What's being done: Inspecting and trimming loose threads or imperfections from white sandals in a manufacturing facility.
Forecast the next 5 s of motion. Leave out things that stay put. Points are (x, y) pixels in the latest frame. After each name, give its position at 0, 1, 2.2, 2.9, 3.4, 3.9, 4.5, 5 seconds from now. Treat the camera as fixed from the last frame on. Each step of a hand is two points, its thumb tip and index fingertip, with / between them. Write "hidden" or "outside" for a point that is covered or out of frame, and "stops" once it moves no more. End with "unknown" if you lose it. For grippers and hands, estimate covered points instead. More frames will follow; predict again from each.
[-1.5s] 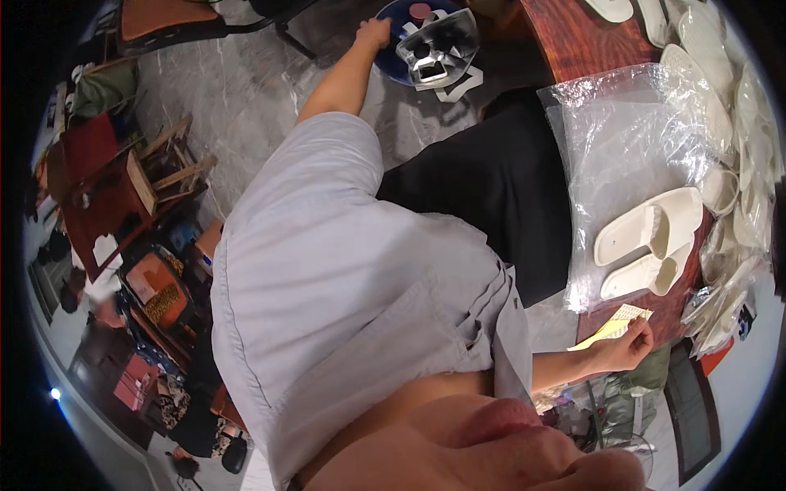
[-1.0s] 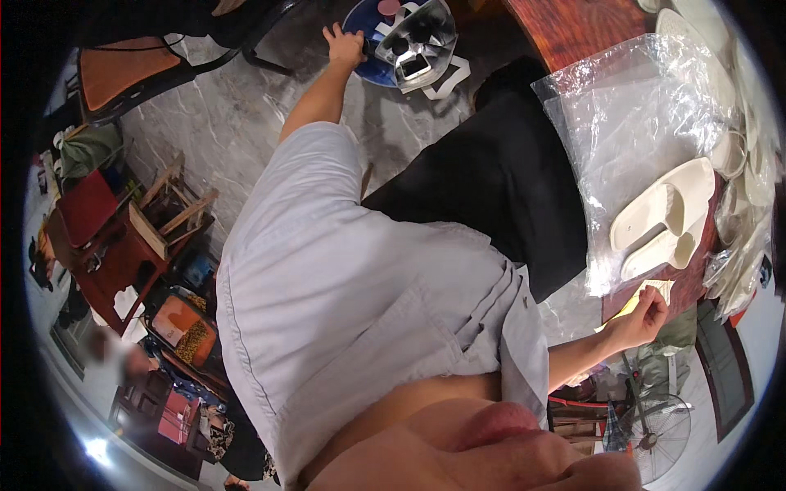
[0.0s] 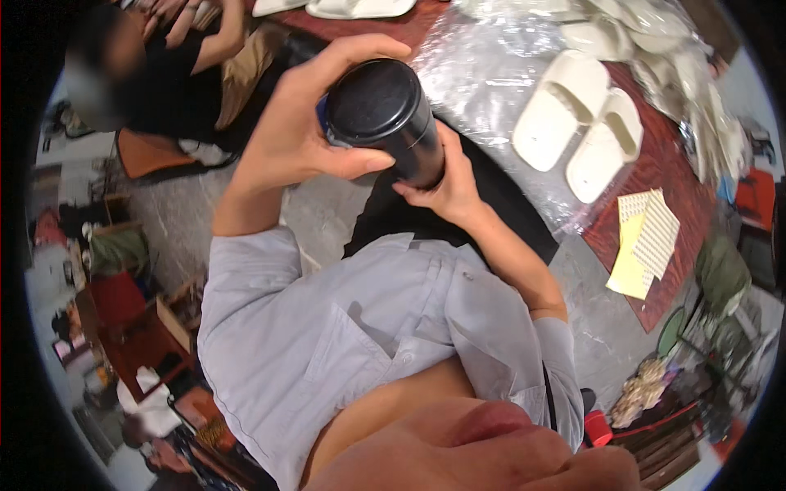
black thermos bottle: (414, 150) (509, 183) (492, 167) (555, 209) (630, 354) (658, 395) (672, 418) (681, 406)
black thermos lid: (373, 103) (551, 185) (543, 181) (720, 260) hidden hidden hidden hidden
left hand: (391, 175)/(404, 66) (505, 221)/(522, 174) (487, 202)/(506, 155) (507, 235)/(597, 169) (579, 284)/(713, 370) (719, 347)/(765, 330) unknown
right hand: (399, 189)/(421, 120) (528, 191)/(543, 159) (545, 211)/(526, 180) (686, 316)/(755, 268) (640, 255)/(686, 202) (625, 237)/(656, 186) (615, 228)/(651, 179) (608, 188)/(636, 167)

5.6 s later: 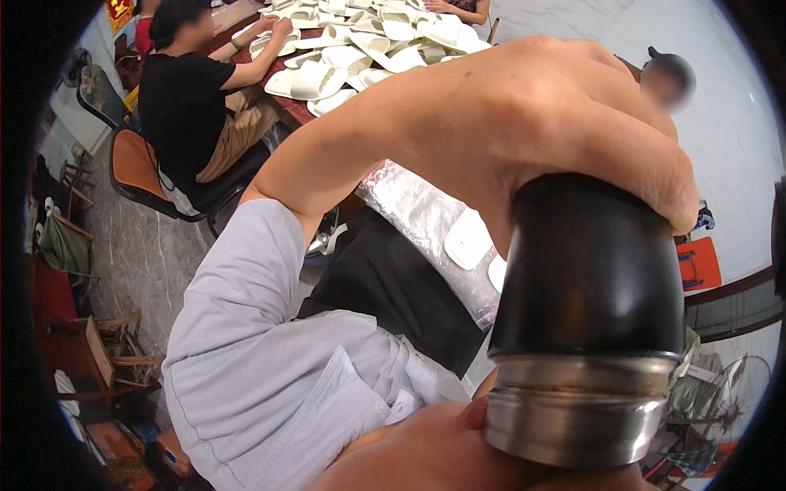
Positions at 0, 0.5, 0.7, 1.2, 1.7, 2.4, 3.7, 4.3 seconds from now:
black thermos bottle: (587, 313) (577, 308) (559, 310) (498, 242) (438, 247) (407, 264) (393, 285) (358, 277)
black thermos lid: hidden hidden hidden (590, 256) (473, 241) (442, 243) (427, 288) (388, 283)
left hand: (555, 247)/(663, 241) (549, 233)/(655, 225) (572, 256)/(607, 229) (455, 285)/(506, 226) (426, 274)/(443, 242) (395, 288)/(421, 278) (376, 309)/(401, 280) (355, 303)/(379, 266)
right hand: (535, 300)/(559, 258) (544, 298)/(561, 251) (544, 293)/(559, 255) (571, 280)/(596, 230) (487, 279)/(467, 231) (469, 282)/(425, 261) (401, 307)/(419, 266) (365, 296)/(384, 258)

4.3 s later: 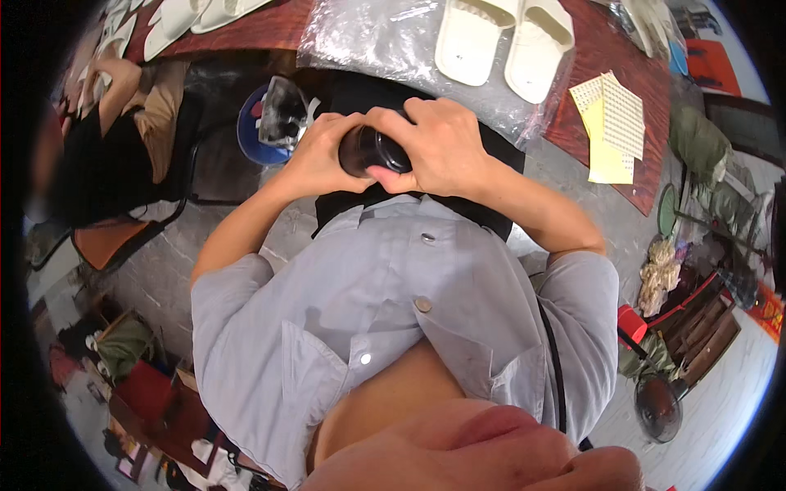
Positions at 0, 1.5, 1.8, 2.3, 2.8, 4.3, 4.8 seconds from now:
black thermos bottle: (356, 152) (253, 137) (258, 142) (271, 142) hidden hidden hidden
black thermos lid: (392, 147) (240, 126) (245, 134) (266, 135) hidden hidden hidden
left hand: (367, 182)/(373, 127) (254, 123)/(234, 121) (263, 133)/(237, 134) (278, 140)/(258, 130) (279, 151)/(271, 136) (390, 43)/(392, 27) (364, 39)/(363, 11)
right hand: (373, 176)/(371, 121) (388, 148)/(376, 125) (385, 148)/(372, 126) (393, 150)/(382, 133) (396, 157)/(383, 139) (508, 75)/(509, 57) (494, 46)/(504, 25)

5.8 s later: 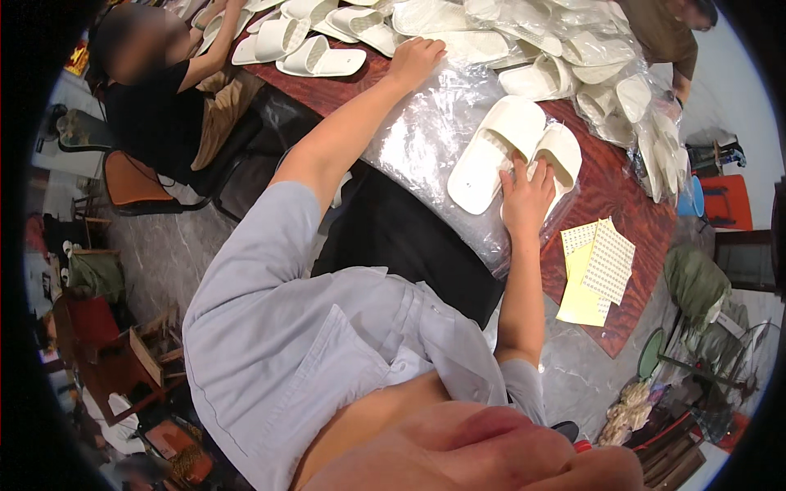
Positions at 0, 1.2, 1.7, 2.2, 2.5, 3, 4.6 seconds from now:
white slide sandal: (496, 151) (502, 153) (525, 161) (556, 156) (453, 79) (423, 17) hidden
white slide sandal: (554, 163) (551, 165) (567, 156) (584, 138) (446, 23) hidden hidden
left hand: (446, 54)/(443, 50) (476, 167)/(480, 146) (470, 167)/(475, 148) (500, 213)/(506, 189) (501, 217)/(513, 193) (499, 221)/(512, 195) (493, 222)/(515, 202)
right hand: (504, 174)/(519, 161) (515, 173)/(524, 154) (543, 162)/(550, 169) (573, 167)/(575, 164) (469, 64)/(472, 62) (435, 18)/outside (575, 24)/(569, 12)

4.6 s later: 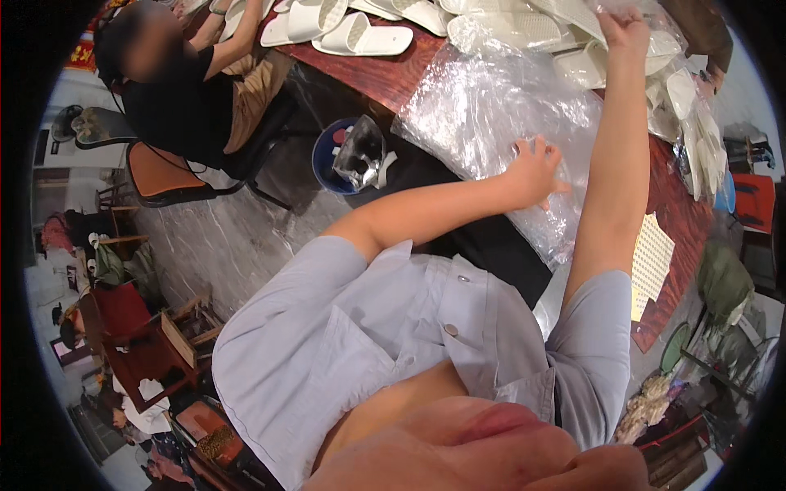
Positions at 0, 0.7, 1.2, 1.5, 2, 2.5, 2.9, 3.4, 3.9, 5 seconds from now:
white slide sandal: hidden (501, 151) (506, 197) (506, 197) (506, 197) (506, 197) (506, 197) (506, 197) (506, 197) (485, 158)
white slide sandal: hidden (516, 99) (532, 145) (532, 145) (532, 145) (532, 145) (532, 145) (532, 145) (532, 145) (504, 106)
clear plastic bag: (620, 15) (528, 129) (544, 151) (539, 156) (531, 154) (531, 157) (518, 138) stops
left hand: (533, 202)/(554, 182) (553, 197)/(557, 171) (539, 251)/(572, 229) (522, 233)/(558, 218) (477, 100)/(459, 92) (470, 97)/(462, 98) (459, 82)/(455, 83) (453, 81)/(450, 83) (456, 87)/(459, 75) (458, 97)/(464, 80)
right hand: (602, 1)/outside (607, 152)/(608, 127) (595, 177)/(600, 153) (595, 185)/(610, 155) (599, 218)/(610, 206) (602, 232)/(604, 216) (562, 208)/(554, 185) (581, 214)/(589, 201) (559, 205)/(565, 178) (499, 150)/(496, 135)

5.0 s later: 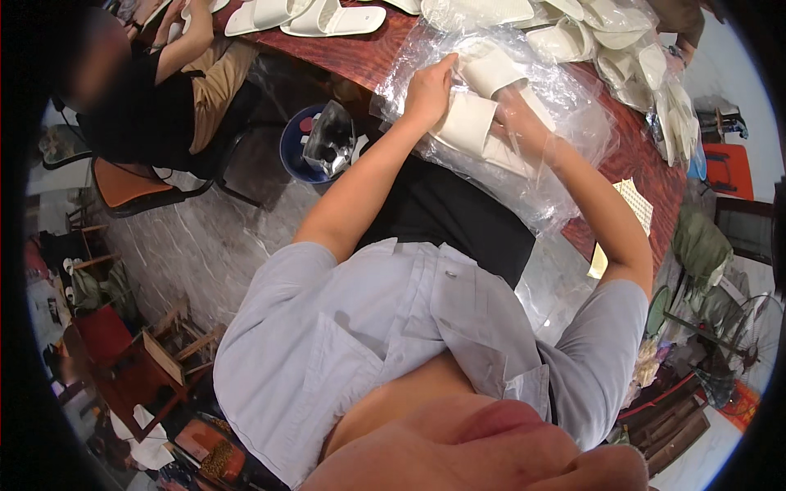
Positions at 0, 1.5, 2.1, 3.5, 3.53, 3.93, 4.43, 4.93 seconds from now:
white slide sandal: (481, 133) (597, 206) (464, 165) (537, 126) stops
white slide sandal: (504, 81) (629, 177) (486, 69) (593, 141) (594, 142) (589, 153) stops
clear plastic bag: (516, 117) (522, 137) (516, 135) stops
left hand: (449, 74)/(456, 58) (535, 181)/(551, 146) (544, 180)/(554, 145) (482, 86)/(501, 72) (478, 84)/(495, 71) (502, 107)/(522, 92) (507, 143)/(525, 124) (504, 141)/(518, 128)
right hand: (488, 128)/(485, 113) (612, 200)/(611, 186) (514, 156)/(506, 137) (551, 139)/(556, 126) (552, 141)/(557, 127) (541, 147)/(545, 139) (519, 143)/(527, 144) (515, 158)/(520, 159)

